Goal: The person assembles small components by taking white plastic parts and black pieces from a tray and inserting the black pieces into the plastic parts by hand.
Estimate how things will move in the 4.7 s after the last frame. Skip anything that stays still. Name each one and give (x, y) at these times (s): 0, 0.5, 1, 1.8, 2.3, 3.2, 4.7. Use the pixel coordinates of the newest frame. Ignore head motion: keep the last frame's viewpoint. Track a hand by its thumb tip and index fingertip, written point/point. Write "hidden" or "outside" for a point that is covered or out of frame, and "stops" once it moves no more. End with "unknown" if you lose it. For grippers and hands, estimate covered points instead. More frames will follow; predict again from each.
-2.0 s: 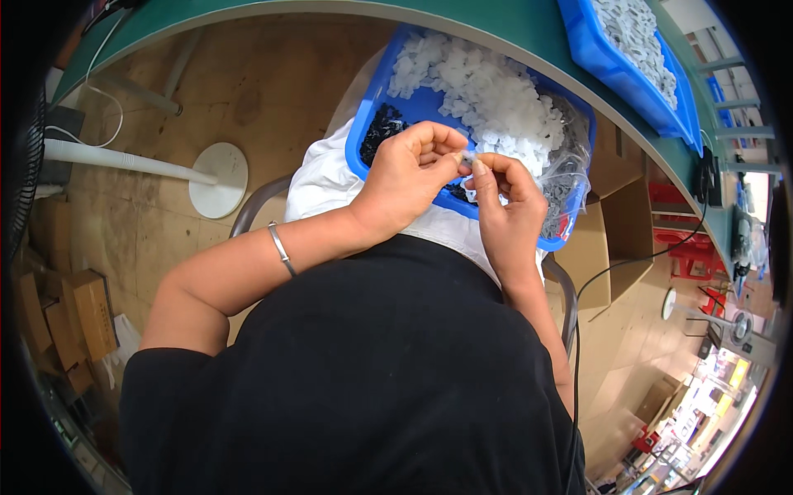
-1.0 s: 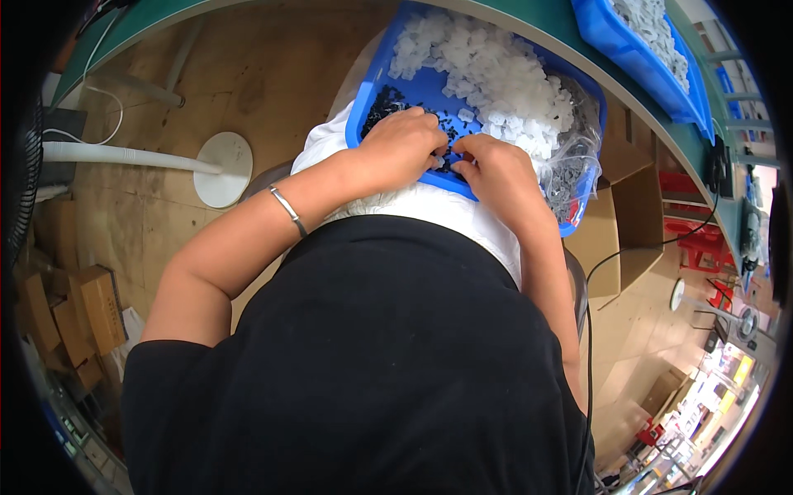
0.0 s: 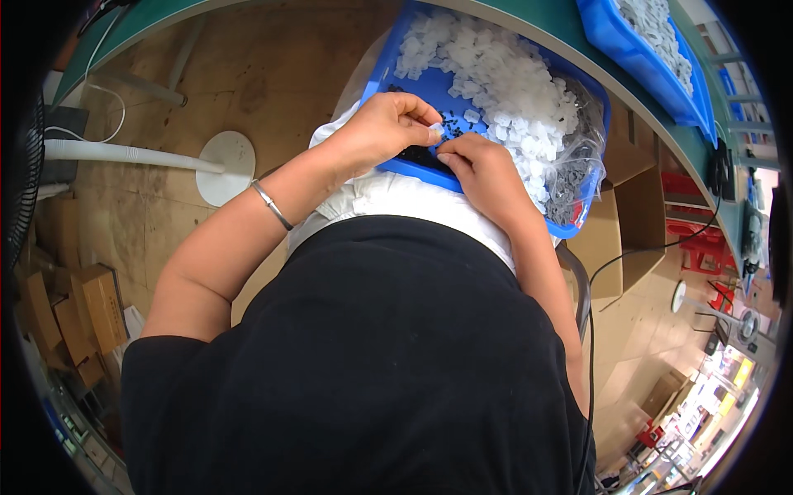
small translucent white plastic part: (436, 130) (445, 137) (444, 140) (457, 150) stops
left hand: (438, 133)/(436, 122) (440, 132)/(445, 128) (440, 133)/(445, 130) (454, 153)/(457, 139) (459, 155)/(457, 139) (455, 149)/(456, 136) (460, 143)/(465, 146)
right hand: (448, 160)/(445, 156) (461, 141)/(459, 134) (460, 147)/(457, 135) (468, 154)/(472, 142) (463, 156)/(463, 150) (472, 153)/(474, 148) (566, 184)/(570, 186)

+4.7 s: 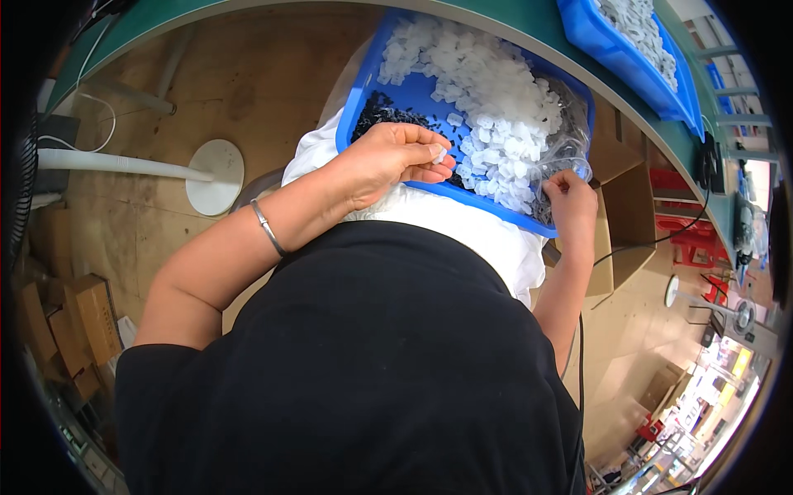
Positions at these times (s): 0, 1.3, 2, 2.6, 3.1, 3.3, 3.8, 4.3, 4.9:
small translucent white plastic part: (440, 155) (447, 145) (448, 144) (454, 159) (450, 156) (450, 156) (451, 159) (615, 58) hidden
left hand: (443, 146)/(448, 149) (440, 144)/(441, 137) (443, 141)/(444, 130) (447, 164)/(452, 148) (448, 157)/(450, 146) (446, 152)/(449, 144) (447, 154)/(450, 147) (452, 130)/(460, 122) unknown
right hand: (551, 184)/(556, 186) (467, 156)/(462, 144) (475, 153)/(468, 146) (465, 162)/(473, 154) (457, 158)/(461, 153) (464, 157)/(461, 153) (465, 158)/(463, 153) (629, 73)/(628, 65) (639, 157)/(651, 151)

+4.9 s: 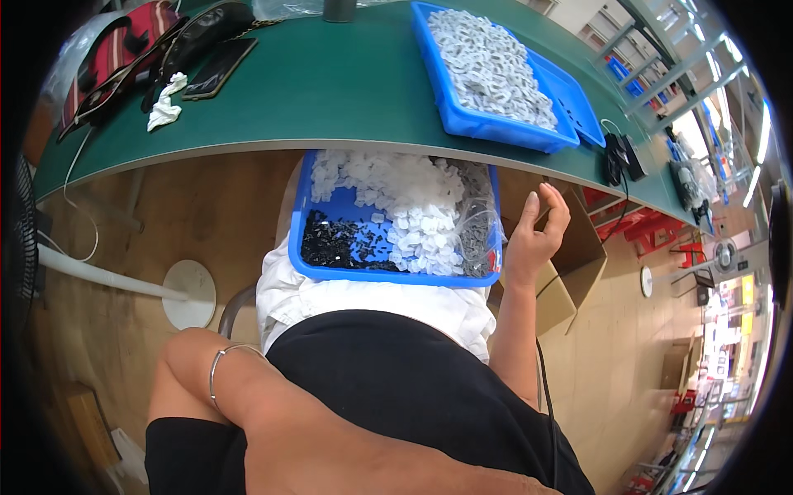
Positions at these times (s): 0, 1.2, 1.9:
left hand: outside (447, 338)/(465, 323) (387, 214)/(387, 206)
right hand: (533, 198)/(543, 189) (354, 258)/(346, 250) (365, 260)/(362, 256)

